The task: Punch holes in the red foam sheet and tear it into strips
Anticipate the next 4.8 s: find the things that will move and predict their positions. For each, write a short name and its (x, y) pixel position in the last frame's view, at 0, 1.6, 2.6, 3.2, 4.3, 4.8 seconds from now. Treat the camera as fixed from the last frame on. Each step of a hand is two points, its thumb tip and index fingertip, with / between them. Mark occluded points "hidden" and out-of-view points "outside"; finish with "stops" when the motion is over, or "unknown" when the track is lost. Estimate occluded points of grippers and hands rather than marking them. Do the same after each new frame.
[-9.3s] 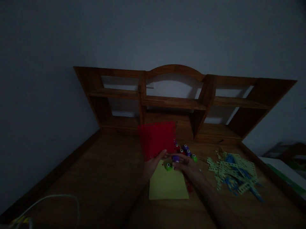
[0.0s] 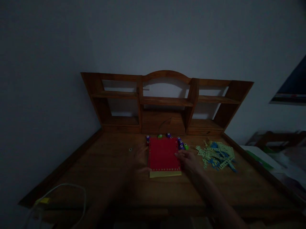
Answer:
red foam sheet: (164, 154) (161, 161) (161, 156) stops
right hand: (177, 154)/(177, 156) (177, 152)/(170, 147) (169, 170)/(166, 161) (170, 166)/(168, 167) (169, 166)/(169, 165) (170, 166)/(169, 165)

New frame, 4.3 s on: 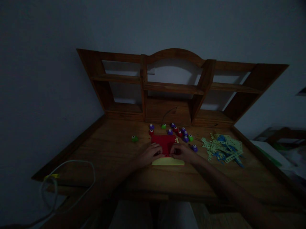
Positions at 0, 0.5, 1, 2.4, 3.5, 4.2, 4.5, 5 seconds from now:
left hand: (164, 156)/(161, 156) (164, 156)/(164, 155) (163, 158)/(167, 159) (164, 166)/(167, 158) stops
right hand: (172, 156)/(172, 155) (173, 156)/(172, 155) (172, 156)/(171, 151) (180, 166)/(175, 155) (182, 166)/(179, 155) (183, 166)/(180, 153) (183, 166)/(180, 153) (186, 166)/(182, 152)

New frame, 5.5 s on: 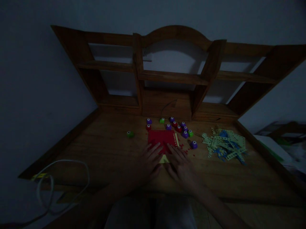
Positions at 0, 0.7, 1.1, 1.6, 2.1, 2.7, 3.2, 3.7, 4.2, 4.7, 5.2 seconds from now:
left hand: (161, 166)/(165, 156) (159, 171)/(160, 155) (156, 170)/(159, 154) (150, 171)/(154, 155) (154, 154)/(153, 151) (154, 151)/(152, 152) (154, 150)/(152, 152) (155, 153)/(163, 149) (152, 157)/(163, 154) (145, 164)/(159, 154) (157, 152)/(154, 151)
right hand: (170, 164)/(165, 155) (171, 164)/(165, 152) (171, 164)/(165, 152) (171, 165)/(166, 153) (169, 152)/(167, 150) stops

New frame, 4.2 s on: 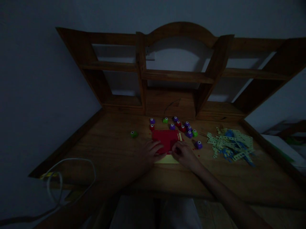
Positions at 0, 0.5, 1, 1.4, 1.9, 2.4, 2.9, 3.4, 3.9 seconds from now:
left hand: (156, 157)/(167, 155) (150, 165)/(163, 155) (161, 152)/(158, 151) (161, 151)/(160, 151) (158, 157)/(166, 155) (152, 164)/(161, 153) (155, 169)/(161, 155) (162, 166)/(166, 150) (163, 170)/(168, 156)
right hand: (174, 152)/(173, 152) (174, 152)/(173, 152) (174, 152)/(173, 152) (174, 152)/(174, 152) (173, 158)/(166, 155) (172, 164)/(166, 152) (171, 166)/(163, 155) (174, 164)/(166, 152) (179, 170)/(169, 158)

